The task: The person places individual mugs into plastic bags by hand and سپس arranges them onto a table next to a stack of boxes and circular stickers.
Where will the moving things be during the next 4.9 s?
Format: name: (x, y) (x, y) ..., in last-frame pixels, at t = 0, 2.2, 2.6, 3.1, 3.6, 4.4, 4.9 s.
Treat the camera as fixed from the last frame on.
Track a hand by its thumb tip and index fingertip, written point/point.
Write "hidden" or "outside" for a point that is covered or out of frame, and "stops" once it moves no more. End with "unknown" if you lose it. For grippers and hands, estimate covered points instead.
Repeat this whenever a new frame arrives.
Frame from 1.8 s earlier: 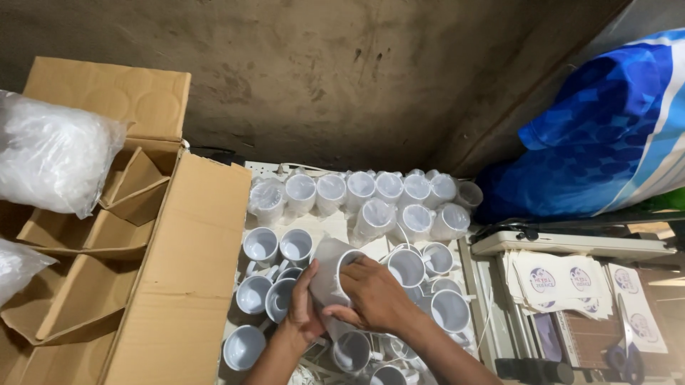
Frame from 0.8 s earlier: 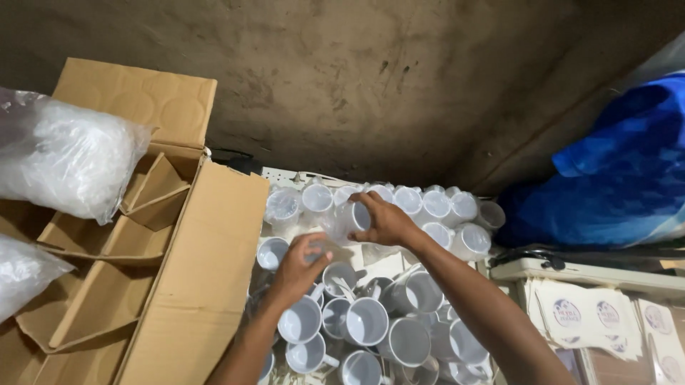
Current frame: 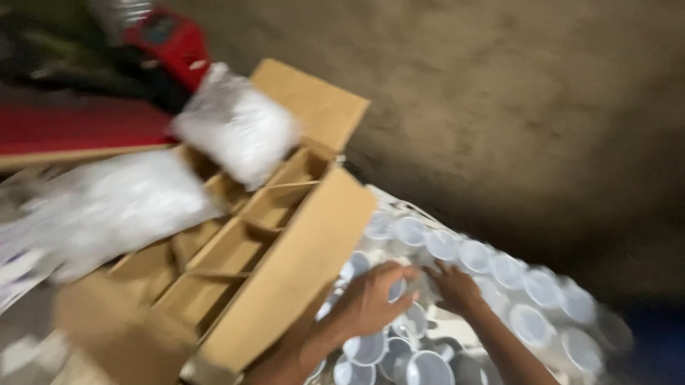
white mug in a plastic bag: (430, 280) (454, 303) stops
bundle of clear plastic bags: (238, 126) outside outside outside outside outside outside
left hand: (414, 295)/(412, 274) outside outside outside outside outside outside
right hand: (441, 307)/(428, 267) outside outside outside outside outside outside

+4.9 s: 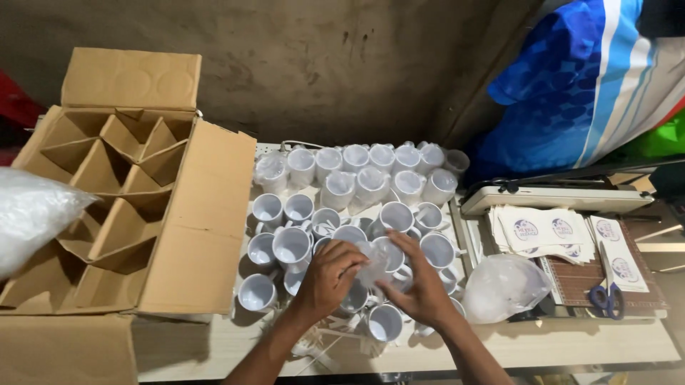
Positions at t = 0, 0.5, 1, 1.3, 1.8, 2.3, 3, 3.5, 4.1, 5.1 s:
clear plastic bag: (371, 265) (362, 282) (332, 267) (330, 210) (291, 170) (260, 165) (282, 168) (346, 193) (342, 185) (352, 186)
white mug: (299, 210) (299, 210) (299, 210) hidden hidden hidden (343, 170) (368, 185) (372, 200) (368, 194)
left hand: (358, 267)/(363, 261) (326, 255)/(322, 262) (302, 254)/(291, 256) (312, 235)/(293, 228) (252, 171)/(258, 149) (229, 175)/(232, 146) (254, 180)/(251, 146) (326, 201)/(328, 158) (368, 227)/(387, 200) (392, 224)/(399, 207)
right hand: (379, 281)/(387, 240) (371, 251)/(373, 252) (363, 247)/(372, 250) (343, 246)/(357, 180) (321, 180)/(322, 162) (281, 215)/(275, 196) (337, 181)/(352, 159) (382, 203)/(397, 177) (398, 210)/(380, 209) (398, 217)/(373, 215)

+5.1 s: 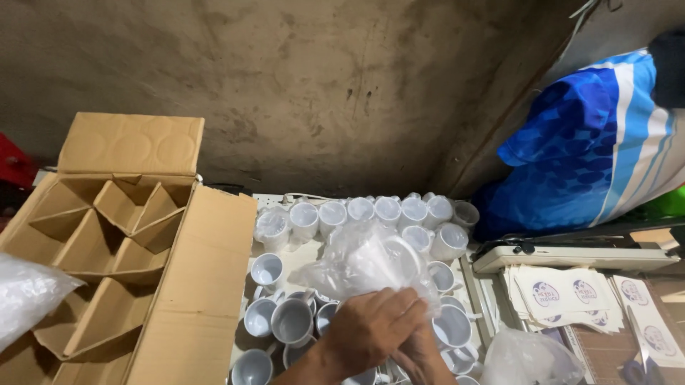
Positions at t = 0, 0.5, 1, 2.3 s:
clear plastic bag: (364, 264) (402, 270) (402, 280) (340, 271)
white mug: (380, 267) (392, 260) (388, 269) (330, 288)
left hand: (414, 320)/(421, 301) (373, 309)/(379, 291) (380, 283)/(377, 236) (297, 271)/(327, 263)
right hand: (415, 295)/(386, 289) (434, 281)/(401, 260) (396, 289)/(404, 270) (368, 279)/(358, 265)

